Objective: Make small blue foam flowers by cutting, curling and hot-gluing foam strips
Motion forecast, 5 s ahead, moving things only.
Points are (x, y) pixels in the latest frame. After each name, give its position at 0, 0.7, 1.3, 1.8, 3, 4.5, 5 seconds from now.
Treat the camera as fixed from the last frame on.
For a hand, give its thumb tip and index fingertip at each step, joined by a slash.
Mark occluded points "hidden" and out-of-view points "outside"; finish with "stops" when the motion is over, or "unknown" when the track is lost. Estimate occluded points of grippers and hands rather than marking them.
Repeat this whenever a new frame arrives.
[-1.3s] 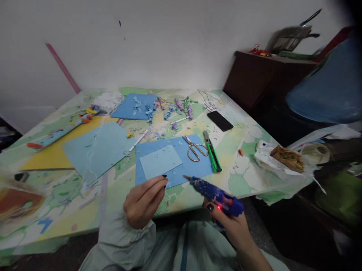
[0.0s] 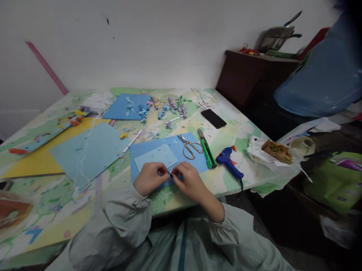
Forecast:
small blue foam flower piece: (170, 174) (171, 171) (171, 171) (170, 171) (171, 171) (168, 173) (178, 156)
left hand: (167, 174)/(169, 175) (163, 171)/(167, 169) (163, 171)/(167, 170) (163, 171)/(168, 170) (164, 173)/(170, 171) (162, 172)/(165, 167) (170, 172)/(174, 167)
right hand: (175, 175)/(173, 176) (178, 169)/(176, 171) (174, 171)/(173, 173) (174, 170)/(173, 172) (173, 169)/(174, 172) (172, 173)/(172, 174) (178, 156)/(179, 156)

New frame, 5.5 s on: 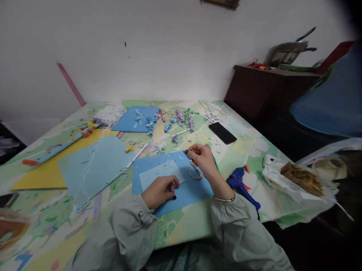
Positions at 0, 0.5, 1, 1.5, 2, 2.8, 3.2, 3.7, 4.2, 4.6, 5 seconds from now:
small blue foam flower piece: (185, 151) (165, 167) (166, 166) (168, 167) stops
left hand: (174, 197)/(179, 190) (168, 160)/(165, 158) (167, 162)/(164, 160) (168, 164)/(165, 161) (169, 165)/(167, 162) (169, 166)/(168, 163) (167, 168)/(169, 166) (169, 171)/(171, 169) (169, 172)/(173, 166) (172, 168)/(171, 169) (171, 165)/(170, 168)
right hand: (187, 152)/(189, 153) (168, 169)/(168, 168) (169, 167)/(168, 168) (171, 167)/(170, 167) (172, 166)/(170, 168) (172, 167)/(171, 167) (175, 167)/(171, 168) (176, 168)/(172, 170) (175, 169)/(174, 171) (172, 170)/(172, 170) (172, 169)/(172, 167)

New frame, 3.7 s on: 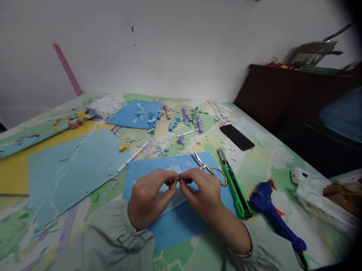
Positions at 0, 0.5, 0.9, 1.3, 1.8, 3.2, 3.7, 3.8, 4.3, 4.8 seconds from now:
left hand: (175, 182)/(179, 180) (175, 184)/(182, 175) (180, 179)/(178, 179) (178, 174)/(177, 178) stops

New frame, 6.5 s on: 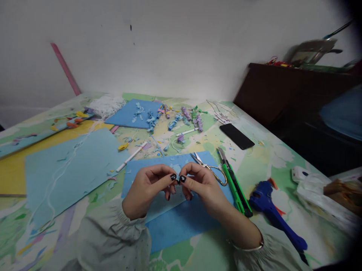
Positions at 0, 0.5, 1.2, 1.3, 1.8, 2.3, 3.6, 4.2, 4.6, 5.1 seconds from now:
small blue foam flower piece: (178, 178) (178, 180) (178, 181) (178, 181) (177, 178) (177, 177) (199, 157) (204, 160) (195, 181) (203, 206)
white string with blue foam tassel: hidden hidden hidden hidden hidden hidden (169, 138) (176, 193) (171, 205) (172, 202)
left hand: (177, 176)/(178, 178) (177, 177)/(177, 179) (181, 180)/(178, 182) (181, 181)/(177, 183) (177, 180)/(177, 180) (177, 179)/(176, 179) (174, 132)/(172, 129) (187, 176)/(178, 171) (182, 192)/(181, 189) (183, 219)/(189, 182)
right hand: (181, 178)/(184, 179) (181, 180)/(184, 180) (180, 180)/(184, 181) (180, 180)/(184, 180) (178, 180)/(182, 177) (180, 176)/(181, 178) (202, 160)/(202, 160) (207, 160)/(208, 159) (197, 180)/(197, 184) (206, 205)/(205, 209)

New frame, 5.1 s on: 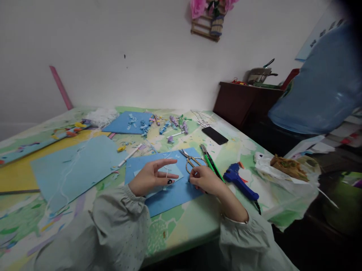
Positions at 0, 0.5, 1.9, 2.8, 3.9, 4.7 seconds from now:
blue hot glue gun: (238, 178) (238, 178) (238, 178) (238, 178) (251, 173) (236, 176)
small blue foam flower piece: (189, 180) (195, 185) (194, 189) (194, 189) (186, 175) (186, 178)
white string with blue foam tassel: (167, 175) (173, 178) (187, 192) (181, 189) (185, 195) (185, 196)
large blue foam sheet: (169, 188) (169, 188) (167, 178) (168, 163) stops
left hand: (175, 182)/(178, 162) (180, 193)/(182, 171) (179, 206)/(193, 183) (173, 182)/(178, 175) (187, 176)/(191, 175) (191, 174)/(186, 178)
right hand: (192, 180)/(191, 182) (199, 185)/(197, 186) (190, 211)/(184, 203) (196, 202)/(190, 198) (248, 181)/(246, 177) (241, 182)/(223, 180)

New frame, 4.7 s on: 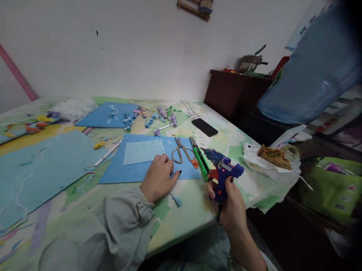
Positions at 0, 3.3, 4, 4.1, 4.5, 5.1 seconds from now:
blue hot glue gun: (224, 170) (203, 196) stops
small blue foam flower piece: (173, 174) (172, 165) stops
left hand: (178, 170)/(173, 174) (174, 162)/(173, 165) stops
right hand: (229, 176)/(211, 175) (191, 206)/(191, 206) (190, 206)/(190, 208) (190, 206)/(190, 208) (191, 207)/(190, 206) (190, 206)/(190, 204)

